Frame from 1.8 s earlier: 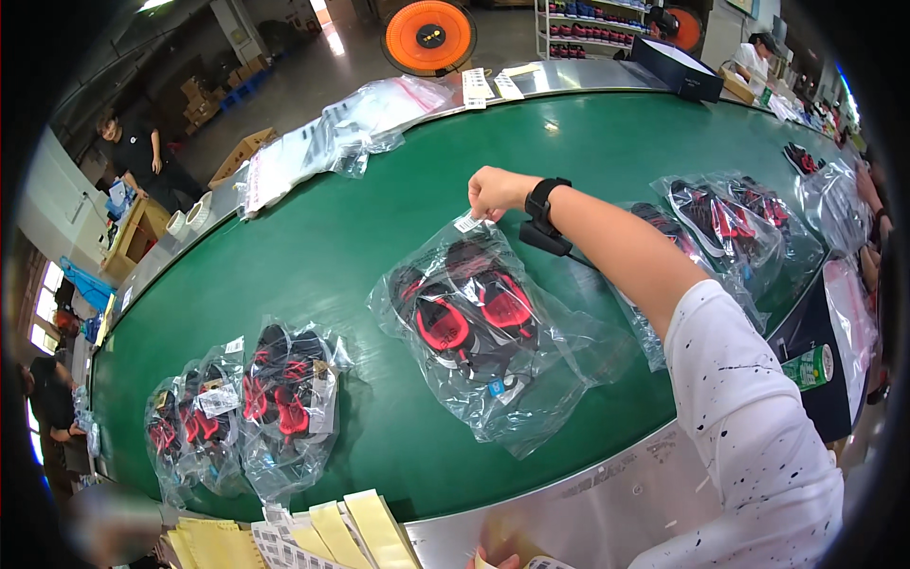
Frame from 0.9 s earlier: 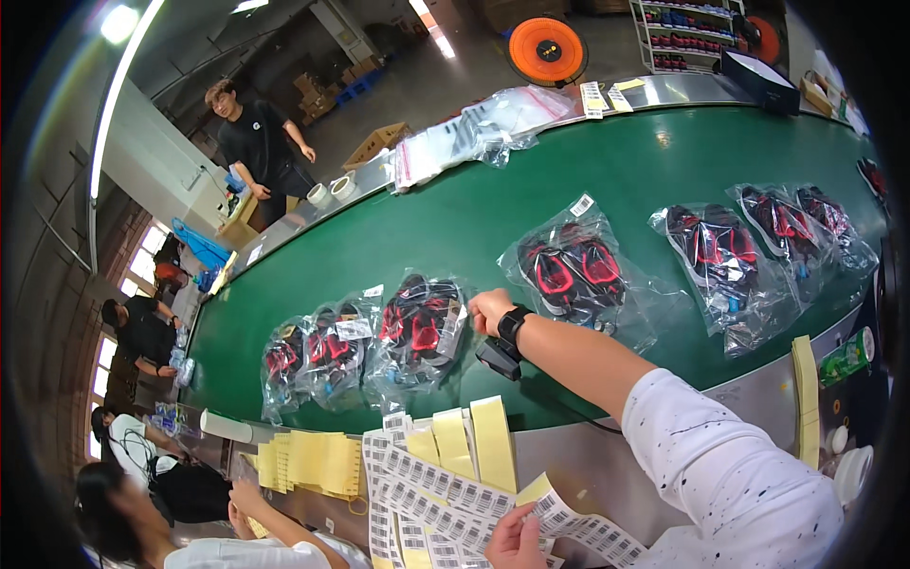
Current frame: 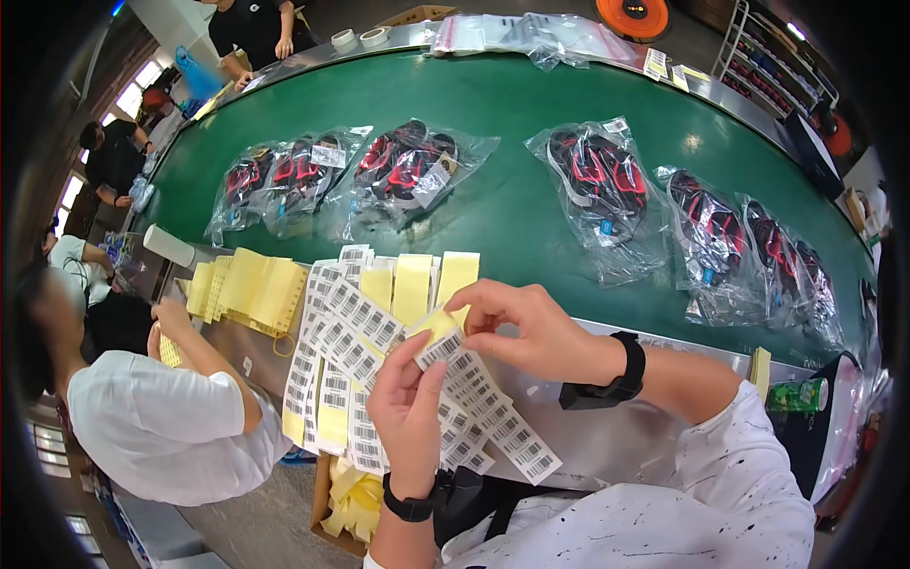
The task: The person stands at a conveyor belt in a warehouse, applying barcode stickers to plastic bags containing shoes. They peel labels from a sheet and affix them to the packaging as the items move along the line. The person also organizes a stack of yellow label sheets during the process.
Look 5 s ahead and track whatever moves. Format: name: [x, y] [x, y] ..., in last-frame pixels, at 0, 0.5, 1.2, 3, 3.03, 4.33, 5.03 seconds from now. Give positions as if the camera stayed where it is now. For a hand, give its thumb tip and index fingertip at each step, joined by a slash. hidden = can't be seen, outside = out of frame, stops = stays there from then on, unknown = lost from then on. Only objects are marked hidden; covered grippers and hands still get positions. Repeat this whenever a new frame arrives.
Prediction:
barcode label strip: [491, 405] [487, 418] [507, 404] [586, 442] [585, 445] [596, 447] [600, 446]
bagged black and red shoes: [597, 182] [597, 182] [597, 182] [674, 212] [666, 205] stops
white barcode sticker: [441, 350] [438, 359] [484, 137] hidden hidden hidden hidden
white barcode sticker: hidden hidden hidden hidden hidden [646, 172] [625, 176]
left hand: [441, 365]/[421, 331] [439, 373]/[431, 351] [445, 381]/[413, 346] [539, 396]/[531, 370] [532, 395]/[527, 371] [567, 409]/[559, 381] [569, 415]/[559, 389]
right hand: [473, 343]/[452, 305] [471, 347]/[463, 333] [491, 146]/[499, 150] [619, 235]/[622, 205] [606, 250]/[604, 219] [646, 172]/[649, 176] [638, 178]/[633, 178]

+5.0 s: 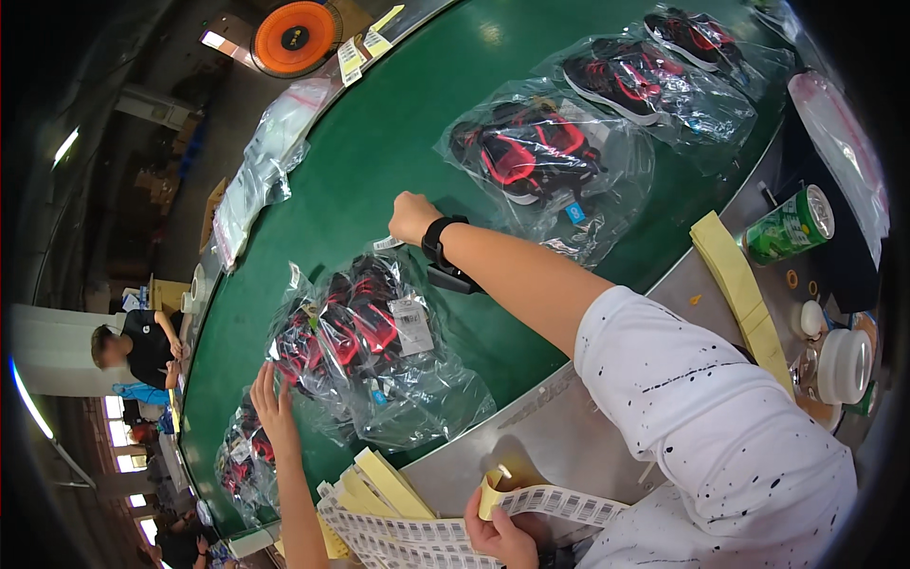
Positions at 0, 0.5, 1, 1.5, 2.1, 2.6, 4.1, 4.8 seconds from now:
barcode label strip: [552, 501] [551, 500] [546, 501] [517, 536] [515, 542] [555, 488] [580, 469] [567, 481]
bagged black and red shoes: [533, 154] [533, 154] [502, 175] [405, 290] stops
bagged black and red shoes: [633, 83] [633, 83] [633, 83] [633, 83] [633, 83] [633, 83] [633, 83] [405, 338]
white barcode sticker: hidden hidden hidden hidden [455, 521] [397, 447] [422, 182] hidden
left hand: [495, 509]/[478, 490] [499, 504]/[484, 484] [498, 492]/[474, 476] [433, 542]/[428, 530] [465, 527]/[446, 515] [504, 496]/[460, 478] [521, 480]/[491, 463] [501, 493]/[483, 476]
right hand: [401, 223]/[401, 223] [404, 225]/[402, 221] [506, 157]/[503, 132] [448, 540]/[423, 524] [464, 521]/[455, 514] [411, 433]/[418, 421] [451, 130]/[442, 115] [464, 335]/[433, 297]

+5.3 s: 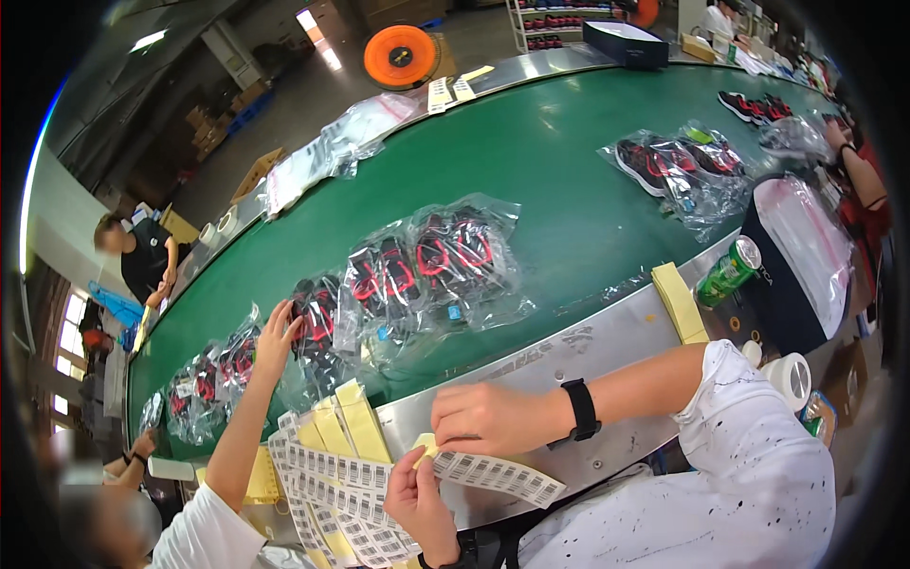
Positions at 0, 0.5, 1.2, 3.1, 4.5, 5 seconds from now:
barcode label strip: [491, 474] [497, 473] [498, 454] [516, 434] [522, 433] [515, 436]
bagged black and red shoes: [657, 166] [657, 166] [657, 166] [624, 180] [476, 248] [476, 248]
white barcode sticker: hidden hidden hidden hidden [493, 407] [509, 173]
left hand: [424, 459]/[419, 447] [438, 451]/[433, 440] [471, 433]/[437, 408] [482, 434]/[452, 417] [486, 423]/[458, 401] [476, 424]/[453, 409]
right hand: [449, 452]/[450, 443] [459, 439]/[459, 433] [484, 426]/[479, 414] [638, 167]/[637, 149] [496, 390]/[497, 384] [501, 208]/[511, 180]

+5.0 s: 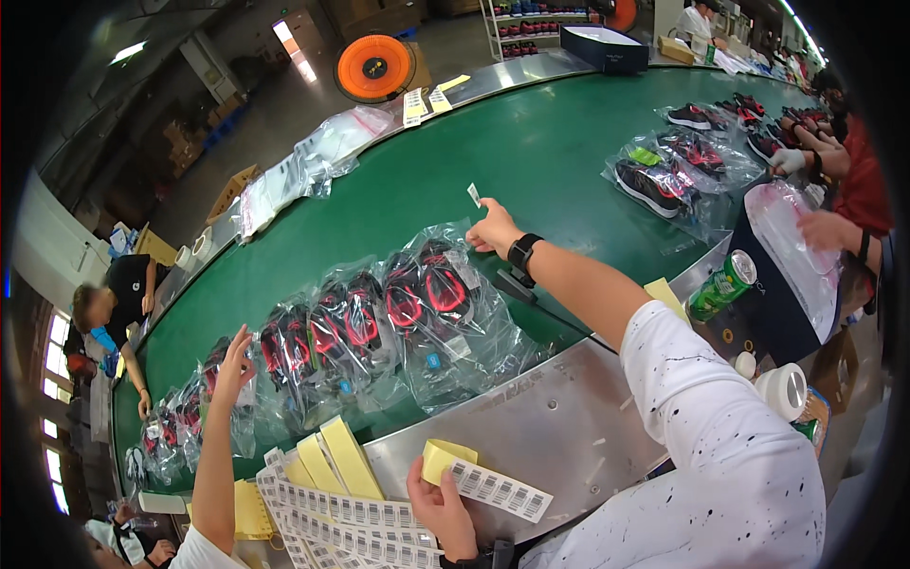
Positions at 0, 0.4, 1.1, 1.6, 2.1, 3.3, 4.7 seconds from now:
barcode label strip: [488, 485] [489, 489] [484, 486] [492, 474] [463, 507] [481, 495] [489, 495]
bagged shoes with green tag: [654, 181] [654, 181] [654, 181] [610, 210] [438, 290] stops
white barcode sticker: [473, 195] [460, 200] [451, 231] [451, 231] [451, 231] [451, 231] hidden
white barcode sticker: hidden hidden hidden hidden [418, 492] [430, 473] [456, 233]
left hand: [445, 474]/[420, 458] [445, 480]/[423, 463] [445, 477]/[418, 463] [453, 471]/[430, 455] [420, 501]/[412, 489] [443, 483]/[417, 466] [453, 485]/[442, 468]
right hand: [467, 233]/[478, 202] [467, 199]/[470, 193] [544, 183]/[540, 176] [577, 198]/[576, 191] [441, 488]/[439, 483] [454, 431]/[457, 428] [469, 225]/[474, 223]

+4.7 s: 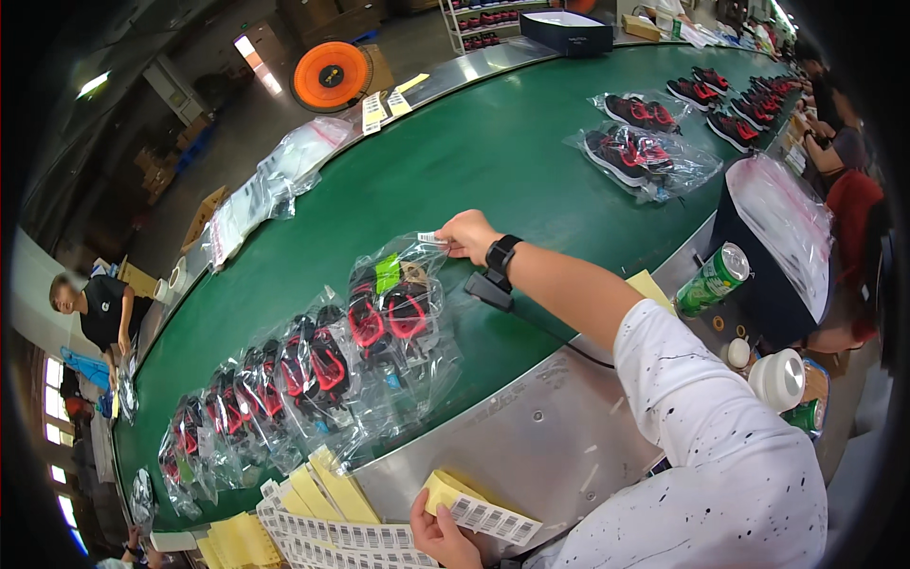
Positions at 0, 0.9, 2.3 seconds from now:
barcode label strip: [481, 514] [490, 484] [465, 451]
bagged black and red shoes: [631, 155] [601, 176] [411, 303]
left hand: [442, 505]/[430, 488] [460, 490]/[424, 474] [440, 491]/[413, 475]
right hand: [442, 228]/[448, 226] [564, 188]/[559, 180] [436, 365]/[435, 367]

